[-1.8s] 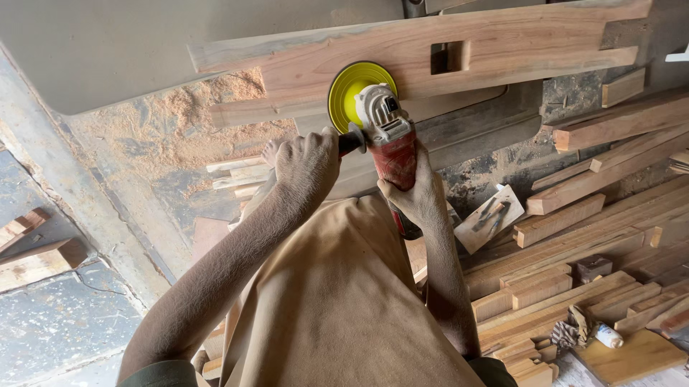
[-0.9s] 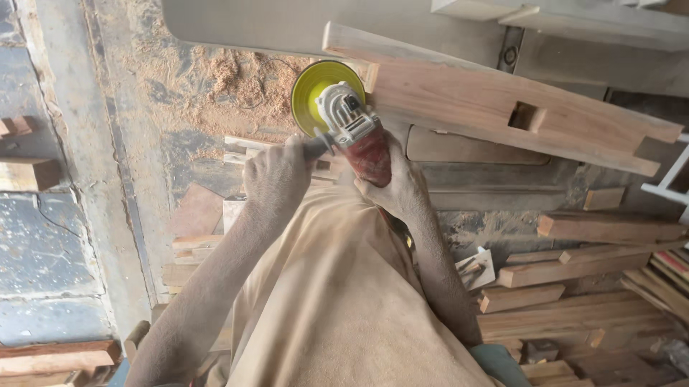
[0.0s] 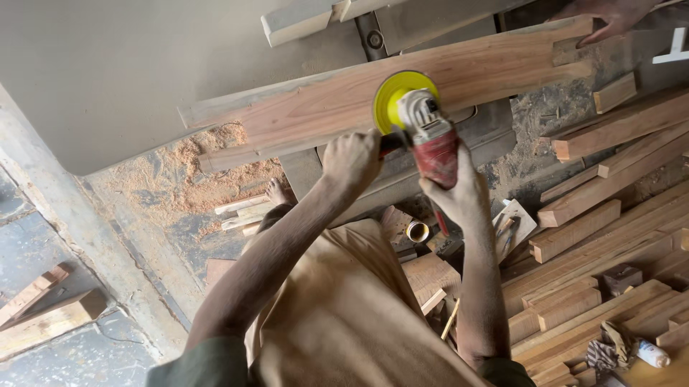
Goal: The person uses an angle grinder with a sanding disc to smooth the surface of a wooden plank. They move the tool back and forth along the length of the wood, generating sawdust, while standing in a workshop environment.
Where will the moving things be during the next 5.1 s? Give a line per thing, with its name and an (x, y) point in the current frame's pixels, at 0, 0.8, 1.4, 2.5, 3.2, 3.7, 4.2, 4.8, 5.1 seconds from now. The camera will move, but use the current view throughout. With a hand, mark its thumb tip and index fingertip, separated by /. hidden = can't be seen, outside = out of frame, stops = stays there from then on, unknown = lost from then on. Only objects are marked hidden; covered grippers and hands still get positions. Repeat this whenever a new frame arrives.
red angle grinder with yellow sanding disc: (426, 129) (373, 124) (267, 151) (413, 168) (365, 174) (229, 205) (267, 178) (451, 113) (431, 117)
left hand: (379, 147)/(368, 142) (329, 153)/(319, 149) (236, 190)/(225, 191) (368, 191)/(356, 176) (321, 197)/(306, 195) (205, 251)/(196, 255) (244, 225)/(232, 231) (404, 138)/(392, 130) (387, 145)/(373, 140)
right hand: (422, 180)/(451, 136) (378, 175)/(399, 127) (282, 204)/(293, 151) (406, 214)/(436, 176) (363, 223)/(395, 176) (261, 249)/(261, 198) (298, 221)/(303, 170) (446, 166)/(475, 123) (429, 172)/(457, 127)

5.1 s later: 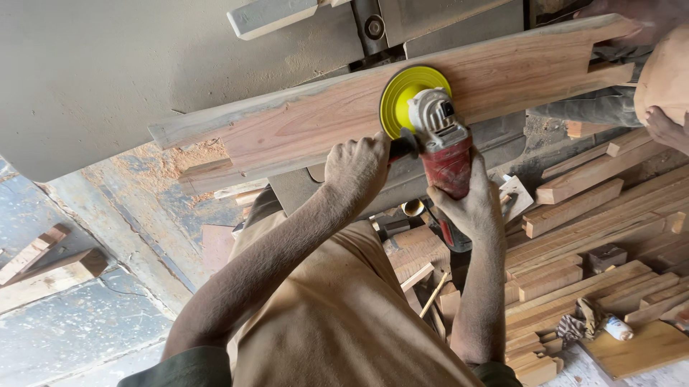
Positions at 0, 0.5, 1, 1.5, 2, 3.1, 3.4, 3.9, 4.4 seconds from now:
red angle grinder with yellow sanding disc: (438, 131) (385, 147) (316, 157) (220, 180) (261, 159) (152, 213) (232, 187) (224, 181) (190, 204)
left hand: (388, 159)/(373, 152) (341, 179)/(325, 166) (280, 193)/(264, 188) (198, 217)/(194, 231) (234, 196)/(224, 195) (149, 255)/(141, 261) (209, 222)/(203, 224) (204, 215)/(197, 226) (175, 245)/(169, 253)
right hand: (430, 190)/(465, 142) (384, 203)/(414, 155) (325, 213)/(346, 158) (245, 231)/(247, 172) (280, 218)/(290, 161) (196, 251)/(176, 202) (255, 237)/(259, 182) (247, 236)/(249, 180) (231, 249)/(223, 198)

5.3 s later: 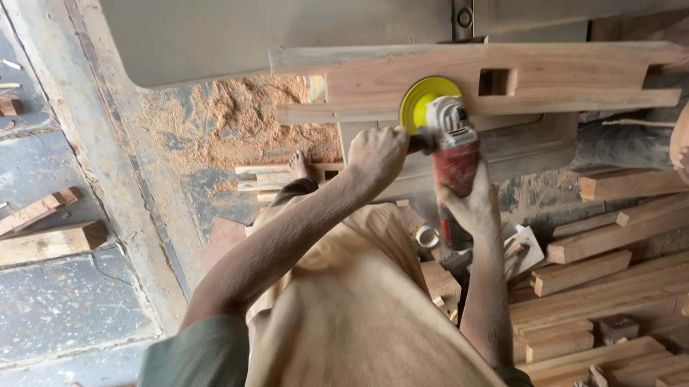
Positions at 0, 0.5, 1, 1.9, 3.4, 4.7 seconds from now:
red angle grinder with yellow sanding disc: (450, 134) (339, 137) (252, 160) (444, 86) (601, 127) (168, 210)
left hand: (396, 147)/(391, 142) (296, 169)/(289, 173) (225, 198)/(215, 205) (395, 92)/(387, 88) (547, 120)/(537, 113) (165, 261)/(154, 267)
right hand: (439, 186)/(463, 152) (344, 193)/(367, 143) (283, 211)/(288, 155) (436, 140)/(460, 107) (574, 169)/(604, 151) (225, 254)/(201, 202)

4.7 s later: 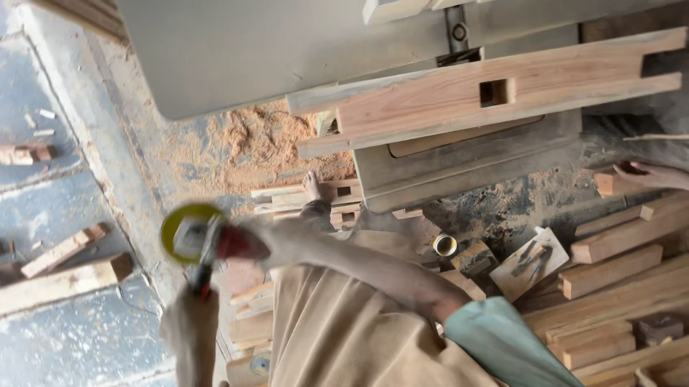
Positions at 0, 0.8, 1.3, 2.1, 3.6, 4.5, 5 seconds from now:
red angle grinder with yellow sanding disc: (213, 239) (242, 231) (329, 179) (642, 126) (542, 128) (441, 138) (379, 149)
left hand: (211, 286)/(203, 292) (244, 277)/(242, 277) (294, 219)/(281, 218) (568, 136)/(561, 124) (493, 153)/(479, 144) (403, 170)/(390, 163) (348, 180)/(333, 185)
right hand: (264, 277)/(241, 230) (285, 256)/(273, 216) (363, 229)/(368, 189) (628, 171)/(664, 139) (537, 180)/(565, 139) (447, 188)/(467, 140) (391, 198)/(410, 148)

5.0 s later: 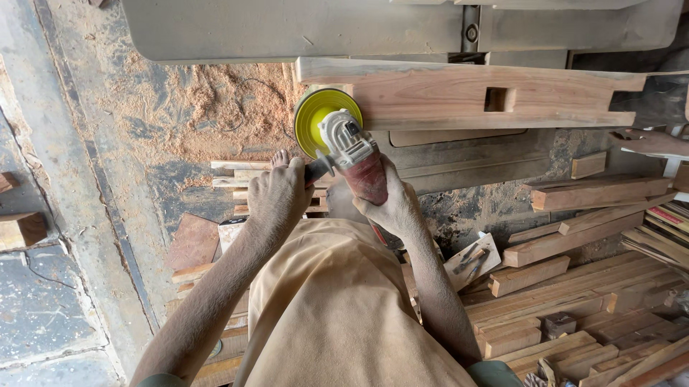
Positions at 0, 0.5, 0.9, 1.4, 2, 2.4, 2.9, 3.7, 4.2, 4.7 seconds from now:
red angle grinder with yellow sanding disc: (350, 147) (297, 170) (369, 154) (419, 147) (486, 146) (546, 144) (612, 149) (673, 166) outside (625, 152)
left hand: (311, 175)/(293, 178) (265, 208)/(250, 211) (332, 193)/(320, 192) (383, 189)/(372, 190) (445, 183)/(433, 182) (501, 179)/(490, 174) (562, 178)/(550, 168) (623, 175)/(608, 171) (645, 168)/(637, 163) (578, 163)/(574, 156)
right hand: (355, 201)/(381, 151) (322, 219)/(335, 164) (389, 206)/(399, 149) (440, 198)/(449, 147) (504, 198)/(519, 144) (558, 196)/(574, 148) (610, 199)/(629, 156) (661, 208)/(675, 185) (671, 206)/(686, 186) (611, 193)/(625, 165)

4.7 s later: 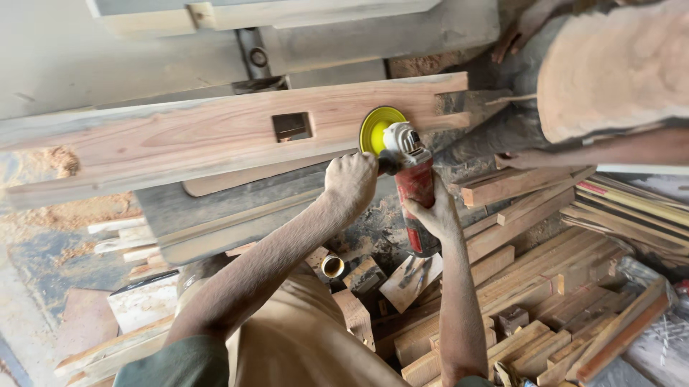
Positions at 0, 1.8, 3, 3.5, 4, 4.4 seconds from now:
red angle grinder with yellow sanding disc: (408, 157) (13, 273) (315, 145) (166, 178) outside (31, 313)
right hand: (406, 201)/(421, 168) (102, 314)/(63, 250) (312, 198)/(345, 153) (182, 234)/(198, 173) (50, 303)/(12, 245) (80, 319)/(75, 275)

